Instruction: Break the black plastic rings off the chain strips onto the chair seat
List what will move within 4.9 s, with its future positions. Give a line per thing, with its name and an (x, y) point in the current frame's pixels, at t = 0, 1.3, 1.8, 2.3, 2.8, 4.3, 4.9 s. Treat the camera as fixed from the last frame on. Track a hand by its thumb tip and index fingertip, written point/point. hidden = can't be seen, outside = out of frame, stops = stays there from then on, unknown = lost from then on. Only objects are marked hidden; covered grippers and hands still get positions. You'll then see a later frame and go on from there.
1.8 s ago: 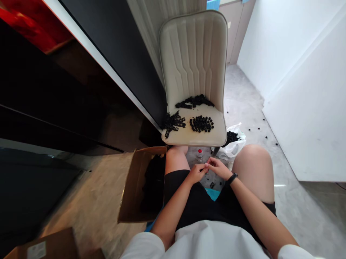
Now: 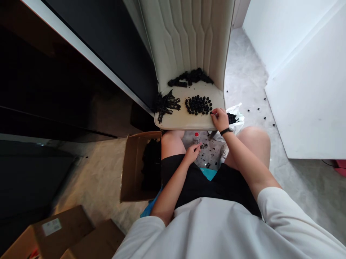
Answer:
left hand: (200, 147)/(203, 144) (201, 148)/(202, 148) (201, 146)/(197, 153) (200, 146)/(197, 153) (197, 145)/(196, 152) (200, 149)/(198, 155) (202, 150)/(197, 156)
right hand: (213, 115)/(212, 114) (200, 148)/(203, 152) (202, 146)/(204, 152) (198, 150)/(200, 152) (200, 148)/(199, 151) (201, 150)/(200, 148) (201, 149)/(201, 148)

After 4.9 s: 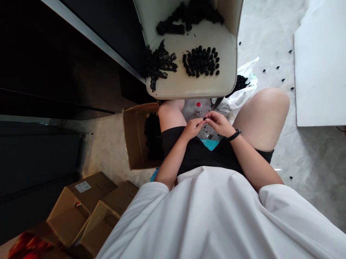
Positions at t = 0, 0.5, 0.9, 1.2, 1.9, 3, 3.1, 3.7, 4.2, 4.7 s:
black plastic chain strip: (199, 124) (201, 122) (201, 126) (202, 121) (208, 131) (201, 119) (201, 121) (202, 125) (202, 122) (196, 120)
small black plastic ring: (204, 119) (207, 116) (223, 105) (214, 110) (206, 84) (204, 77) stops
left hand: (206, 121)/(200, 127) (206, 120)/(200, 127) (205, 123)/(199, 130) (206, 119)/(207, 122) (208, 134)/(212, 123) (208, 122)/(205, 112) (209, 124)/(207, 114) (212, 130)/(203, 122) (209, 121)/(208, 121) (201, 116)/(200, 122)
right hand: (204, 120)/(205, 119) (205, 118)/(207, 119) (219, 108)/(220, 109) (213, 112)/(212, 109) (207, 86)/(205, 88) (209, 114)/(207, 113) (206, 118)/(205, 120) (204, 122)/(212, 129) (207, 117)/(213, 126) (199, 118)/(204, 120)

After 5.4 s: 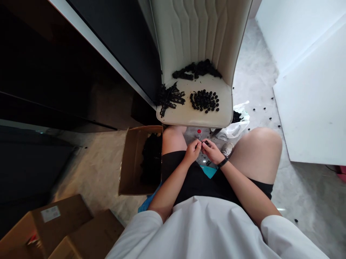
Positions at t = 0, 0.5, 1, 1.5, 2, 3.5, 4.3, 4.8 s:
black plastic chain strip: (198, 145) (195, 144) (190, 142) (197, 143) (190, 137) (180, 110) stops
small black plastic ring: hidden (205, 143) (213, 141) (203, 144) (205, 144) (202, 148) (192, 147) (196, 149)
left hand: (202, 142)/(200, 148) (200, 142)/(198, 148) (194, 138)/(193, 145) (197, 139)/(199, 143) (195, 134)/(192, 126) (204, 152)/(201, 149) (195, 147)/(193, 147) (198, 153)/(198, 146)
right hand: (202, 143)/(202, 144) (204, 144)/(203, 144) (212, 137)/(209, 143) (205, 143)/(202, 145) (206, 144)/(204, 144) (203, 150)/(202, 147) (212, 147)/(211, 148) (211, 144)/(212, 149)

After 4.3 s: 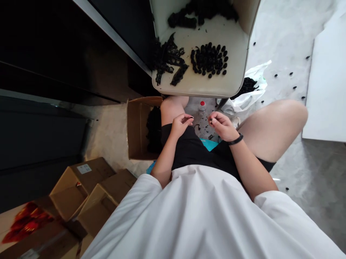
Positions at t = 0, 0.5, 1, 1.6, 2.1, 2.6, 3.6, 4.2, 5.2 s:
black plastic chain strip: (179, 75) (179, 75) (179, 75) (179, 75) (179, 75) (179, 75) (196, 113) (199, 117) (205, 122)
small black plastic ring: (192, 119) (194, 120) (194, 128) (203, 76) (205, 72) (208, 72) hidden hidden (205, 76)
left hand: (195, 119)/(193, 118) (196, 123)/(196, 116) (196, 128)/(195, 118) (202, 81)/(203, 74) (204, 79)/(203, 76) (207, 79)/(205, 77) (194, 109)/(199, 109) (201, 113)/(202, 115) (210, 120)/(209, 125)
right hand: (212, 117)/(211, 119) (211, 114)/(213, 121) (209, 115)/(210, 126) (203, 121)/(209, 129) (202, 119)/(208, 127) (201, 120)/(207, 127) (219, 116)/(216, 117) (202, 46)/(190, 55) (208, 118)/(209, 126)

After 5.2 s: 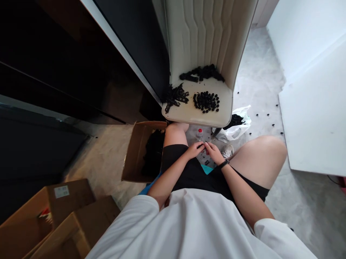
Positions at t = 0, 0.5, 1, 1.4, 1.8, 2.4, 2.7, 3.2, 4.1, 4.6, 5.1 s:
black plastic chain strip: (201, 146) (200, 144) (199, 145) (198, 145) (198, 144) (195, 143) (195, 144) (194, 142) (191, 140) (193, 141) (196, 140)
small black plastic ring: hidden hidden hidden hidden hidden hidden (200, 144) (201, 143) (209, 140) (223, 107) (222, 107)
left hand: (206, 145)/(205, 149) (205, 143)/(201, 149) (202, 142)/(199, 148) (199, 140)/(198, 147) (201, 141)/(199, 146) (199, 141)/(198, 146) (197, 140)/(197, 146) (197, 139)/(196, 145) (196, 136)/(196, 139) (198, 136)/(198, 141) (195, 133)/(200, 139)
right hand: (204, 142)/(204, 150) (204, 141)/(205, 150) (204, 142)/(205, 148) (205, 141)/(206, 149) (203, 143)/(205, 149) (201, 143)/(201, 145) (202, 144)/(201, 145) (202, 144)/(201, 143) (208, 140)/(209, 137) (224, 108)/(223, 108) (226, 111)/(225, 108)

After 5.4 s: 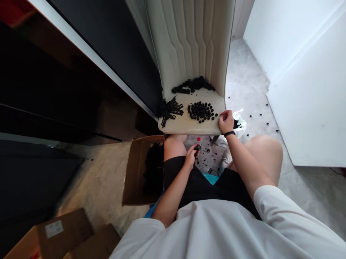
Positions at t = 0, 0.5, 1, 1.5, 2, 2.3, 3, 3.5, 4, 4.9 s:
black plastic chain strip: (197, 150) (203, 153) (203, 155) (202, 155) (200, 154) (199, 155) (197, 156) (198, 154) (195, 154) (189, 153)
left hand: (197, 148)/(198, 144) (207, 155)/(203, 144) (208, 156)/(208, 151) (205, 154)/(202, 160) (202, 151)/(201, 157) (204, 152)/(203, 158) (200, 152)/(198, 158) (202, 151)/(198, 158) (198, 149)/(197, 156) (189, 147)/(189, 154)
right hand: (221, 117)/(223, 114) (208, 155)/(211, 160) (205, 152)/(203, 157) (205, 150)/(207, 157) (201, 154)/(202, 156) (201, 154)/(203, 158) (202, 153)/(203, 159) (200, 155)/(202, 156) (202, 156)/(199, 155) (202, 153)/(204, 149)

